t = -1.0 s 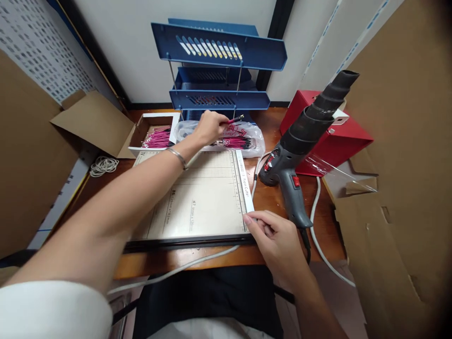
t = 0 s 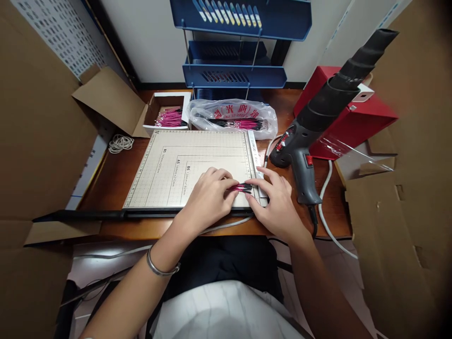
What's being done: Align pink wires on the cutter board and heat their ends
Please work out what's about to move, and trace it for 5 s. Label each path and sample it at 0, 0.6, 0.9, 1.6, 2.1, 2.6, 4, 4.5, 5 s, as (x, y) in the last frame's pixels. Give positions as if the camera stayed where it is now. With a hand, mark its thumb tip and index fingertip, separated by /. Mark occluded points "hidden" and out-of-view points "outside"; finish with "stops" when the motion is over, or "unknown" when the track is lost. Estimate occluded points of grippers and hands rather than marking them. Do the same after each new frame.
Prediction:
left hand: (236, 192)/(241, 188) (237, 190)/(241, 187) (237, 192)/(241, 183) (240, 195)/(246, 185) (251, 207)/(246, 185) (250, 207)/(246, 186) (256, 204)/(244, 178) (237, 177)/(238, 177) (242, 177)/(241, 179)
right hand: (249, 194)/(246, 185) (253, 191)/(250, 193) (254, 191)/(252, 193) (253, 186)/(248, 184) (254, 185)/(251, 187) (255, 186)/(252, 189) (256, 179)/(252, 180) stops

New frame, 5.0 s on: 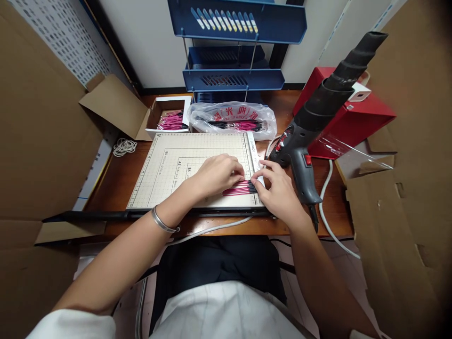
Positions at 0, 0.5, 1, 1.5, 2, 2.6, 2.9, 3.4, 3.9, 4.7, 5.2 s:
left hand: (241, 177)/(241, 180) (243, 177)/(244, 181) (246, 190)/(245, 178) (256, 213)/(249, 185) (250, 203)/(242, 175) (254, 203)/(249, 179) (254, 204)/(247, 179) (254, 202)/(245, 177) (259, 206)/(251, 180) (262, 201)/(253, 176) (250, 197)/(242, 172)
right hand: (254, 181)/(251, 182) (254, 181)/(251, 182) (254, 181)/(252, 183) (254, 179)/(252, 183) (258, 187)/(256, 180) (257, 187)/(253, 175) (257, 186)/(253, 175) (260, 185)/(255, 172) (258, 197)/(255, 176) (265, 196)/(261, 175) (256, 186)/(255, 172)

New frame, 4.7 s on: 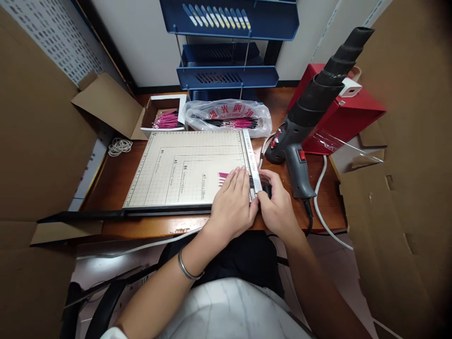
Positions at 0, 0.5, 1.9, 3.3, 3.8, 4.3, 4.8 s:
left hand: (258, 197)/(249, 173) (246, 193)/(238, 169) (249, 205)/(243, 181) (248, 202)/(244, 178) (246, 201)/(244, 179) (247, 202)/(244, 179) (250, 202)/(244, 178)
right hand: (260, 192)/(257, 172) (252, 183)/(251, 169) (251, 179)/(246, 180) (254, 181)/(249, 176) (250, 185)/(247, 176) (254, 181)/(251, 175) (258, 176)/(252, 167)

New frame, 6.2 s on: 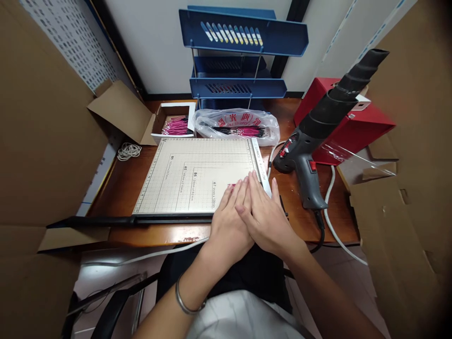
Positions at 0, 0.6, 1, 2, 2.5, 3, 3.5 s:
bundle of pink wires with black ends: (234, 186) (234, 189) (237, 189) (234, 189) (239, 188) (244, 188) (248, 189)
left hand: (254, 214)/(251, 185) (237, 191)/(239, 185) (236, 205)/(237, 189) (230, 205)/(225, 181) (243, 207)/(241, 182) (245, 203)/(249, 180) (248, 203)/(246, 182)
right hand: (234, 204)/(244, 174) (227, 213)/(238, 183) (225, 215)/(239, 183) (224, 219)/(238, 183) (229, 213)/(238, 182) (228, 211)/(240, 179) (259, 185)/(252, 186)

